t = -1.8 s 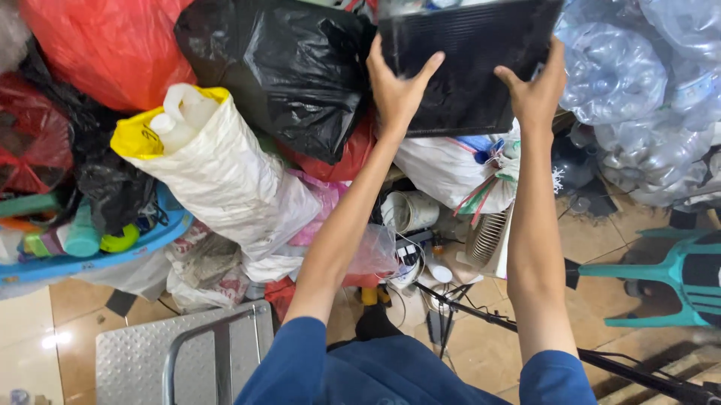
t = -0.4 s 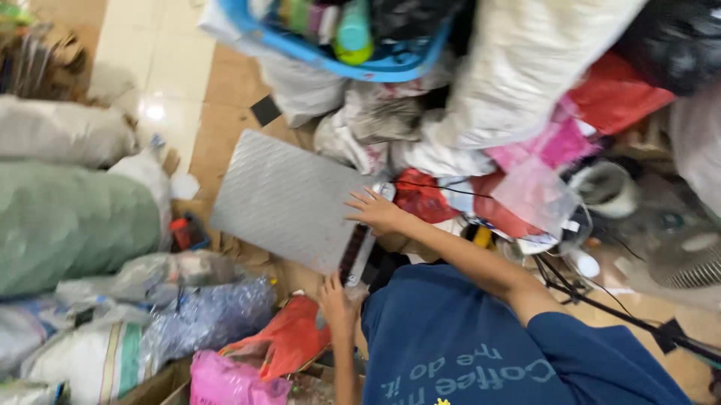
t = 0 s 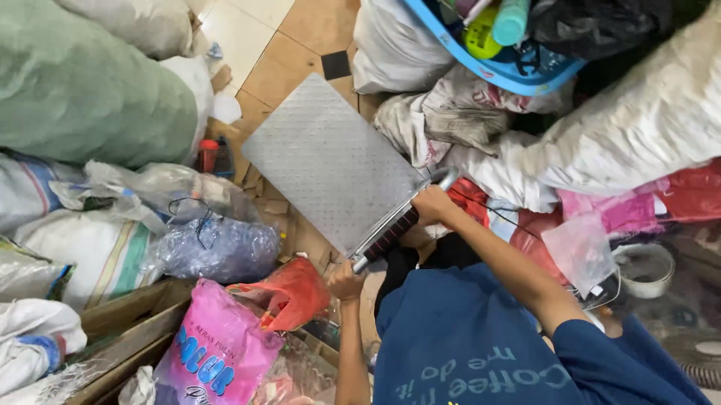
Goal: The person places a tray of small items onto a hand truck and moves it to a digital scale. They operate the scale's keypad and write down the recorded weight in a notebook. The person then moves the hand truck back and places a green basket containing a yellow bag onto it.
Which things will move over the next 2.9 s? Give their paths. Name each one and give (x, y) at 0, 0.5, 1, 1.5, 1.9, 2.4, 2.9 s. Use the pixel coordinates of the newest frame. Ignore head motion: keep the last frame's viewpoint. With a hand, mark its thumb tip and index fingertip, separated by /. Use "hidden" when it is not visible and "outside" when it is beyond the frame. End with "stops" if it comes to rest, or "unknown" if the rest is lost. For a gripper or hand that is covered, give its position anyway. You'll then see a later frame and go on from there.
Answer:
silver platform hand truck: (335, 166) (297, 116) (270, 41) outside outside outside outside
left hand: (358, 263)/(351, 262) (300, 220)/(292, 224) (235, 171)/(231, 167) (206, 97)/(207, 95) (176, 42)/(178, 42) outside outside
right hand: (416, 220)/(419, 206) (370, 174)/(368, 169) (314, 117)/(314, 116) (293, 48)/(292, 44) (268, 7)/(266, 3) outside outside

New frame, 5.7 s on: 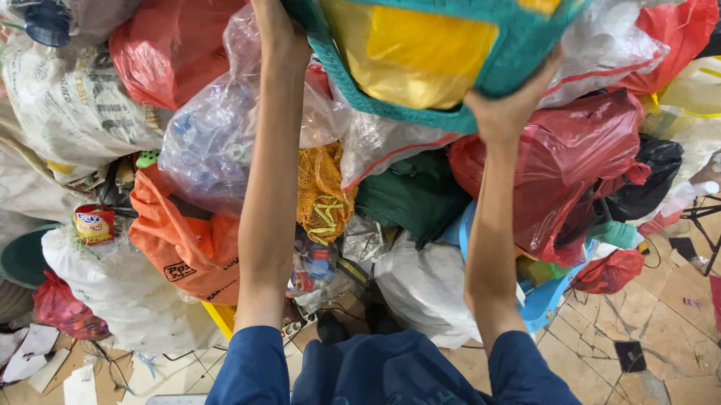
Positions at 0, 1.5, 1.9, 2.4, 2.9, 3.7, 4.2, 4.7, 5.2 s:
silver platform hand truck: (178, 401) (178, 401) (178, 401) (178, 401) (178, 401) outside outside outside outside
green basket with yellow bag: (422, 51) outside outside outside outside outside outside outside outside
right hand: (462, 87)/(555, 37) outside outside outside outside outside outside outside outside

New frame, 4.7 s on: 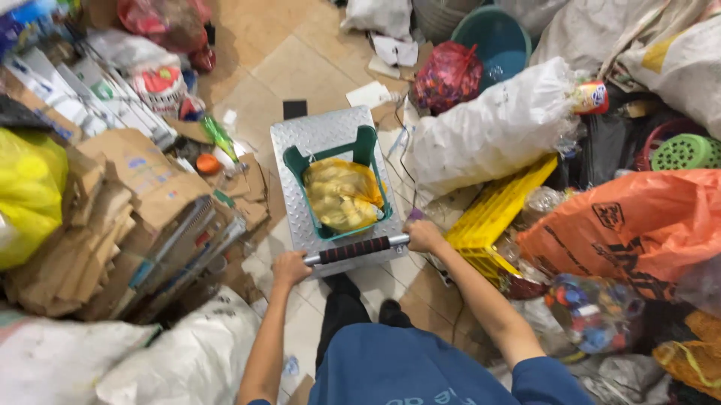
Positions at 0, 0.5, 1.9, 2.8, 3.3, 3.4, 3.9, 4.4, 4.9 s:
silver platform hand truck: (335, 186) (314, 136) outside outside outside outside outside outside outside
green basket with yellow bag: (341, 191) (324, 137) outside outside outside outside outside outside outside
left hand: (307, 267)/(307, 256) (293, 200)/(293, 195) (296, 6)/(280, 14) outside outside outside outside outside outside
right hand: (411, 244)/(406, 239) (371, 185)/(370, 182) (348, 4)/(347, 5) outside outside outside outside outside outside

